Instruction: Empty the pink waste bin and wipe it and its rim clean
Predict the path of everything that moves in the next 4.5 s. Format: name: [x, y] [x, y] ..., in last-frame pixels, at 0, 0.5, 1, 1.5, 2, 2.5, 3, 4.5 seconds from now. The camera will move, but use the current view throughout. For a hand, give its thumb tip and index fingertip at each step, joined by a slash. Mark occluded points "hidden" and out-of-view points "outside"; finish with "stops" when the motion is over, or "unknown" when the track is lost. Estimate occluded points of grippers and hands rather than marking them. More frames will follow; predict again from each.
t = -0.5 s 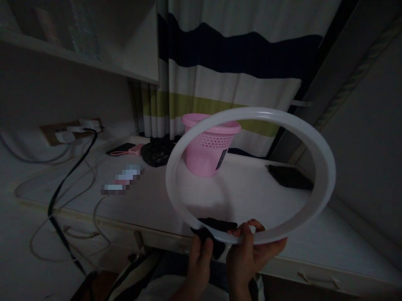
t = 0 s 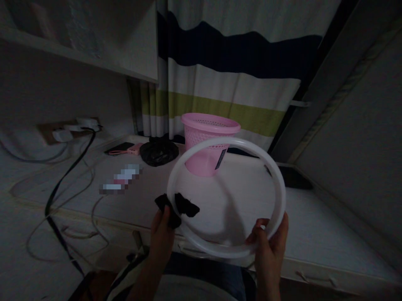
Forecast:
white plastic bin rim ring: [226, 197] [220, 210] [223, 184] [219, 202] [212, 203] [213, 184] [209, 201] [212, 184]
black cleaning cloth: [176, 208] [167, 206] [179, 210] [169, 206] [160, 204] [177, 209] [164, 204] [177, 205]
left hand: [171, 206]/[172, 201] [161, 203]/[162, 197] [185, 223]/[172, 209] [170, 215]/[161, 204] [155, 205]/[158, 199] [180, 222]/[172, 210] [166, 217]/[159, 203] [169, 203]/[170, 196]
right hand: [259, 225]/[279, 210] [265, 221]/[284, 204] [245, 233]/[242, 221] [261, 228]/[257, 220] [278, 228]/[268, 210] [241, 230]/[231, 221] [258, 228]/[244, 224] [253, 222]/[242, 216]

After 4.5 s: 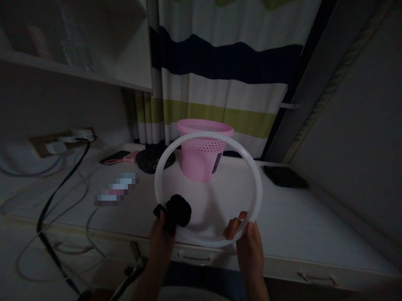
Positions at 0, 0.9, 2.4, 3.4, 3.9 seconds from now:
white plastic bin rim ring: [208, 188] [216, 219] [248, 201] [211, 207] [210, 188]
black cleaning cloth: [175, 212] hidden [198, 229] [180, 219] [172, 215]
right hand: [249, 223]/[238, 218] [271, 228]/[260, 225] [301, 242]/[286, 232] [284, 229]/[262, 209] [242, 238]/[229, 229]

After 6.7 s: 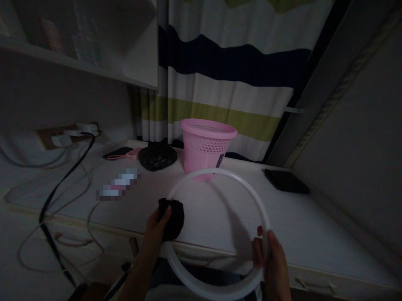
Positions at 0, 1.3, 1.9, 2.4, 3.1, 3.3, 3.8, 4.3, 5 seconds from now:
white plastic bin rim ring: [217, 233] [208, 196] [217, 218] [212, 198] [210, 218] [214, 239] [208, 210] [205, 203] [209, 226]
black cleaning cloth: [172, 218] [165, 215] [166, 214] [169, 215] [164, 213] [169, 218] [162, 211] [162, 211] [164, 214]
left hand: [171, 205]/[171, 205] [171, 217]/[164, 205] [161, 203]/[168, 204] [164, 208]/[167, 202] [160, 203]/[165, 203] [167, 206]/[169, 208] [156, 202]/[162, 201] [154, 203]/[161, 201] [160, 203]/[165, 204]
right hand: [268, 231]/[254, 233] [253, 240]/[233, 245] [271, 228]/[254, 228] [252, 234]/[237, 237] [261, 226]/[250, 238] [260, 225]/[255, 241] [257, 230]/[245, 222] [248, 228]/[237, 229] [257, 223]/[246, 220]

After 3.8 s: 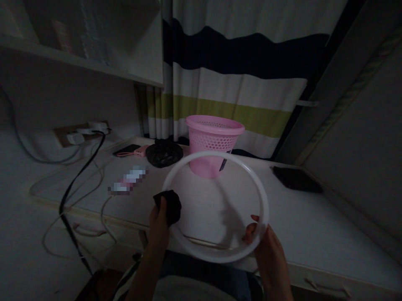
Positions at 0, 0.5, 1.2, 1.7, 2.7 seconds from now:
white plastic bin rim ring: [215, 207] [212, 200] [217, 222] [210, 193] [225, 228]
black cleaning cloth: [170, 206] [170, 206] [171, 209] [170, 207] [179, 213]
left hand: [164, 197]/[170, 197] [162, 198]/[169, 197] [167, 199]/[172, 199] [162, 200]/[170, 195] [176, 201]/[179, 204]
right hand: [267, 228]/[254, 219] [257, 225]/[245, 226] [266, 221]/[255, 217] [250, 227]/[230, 222] unknown

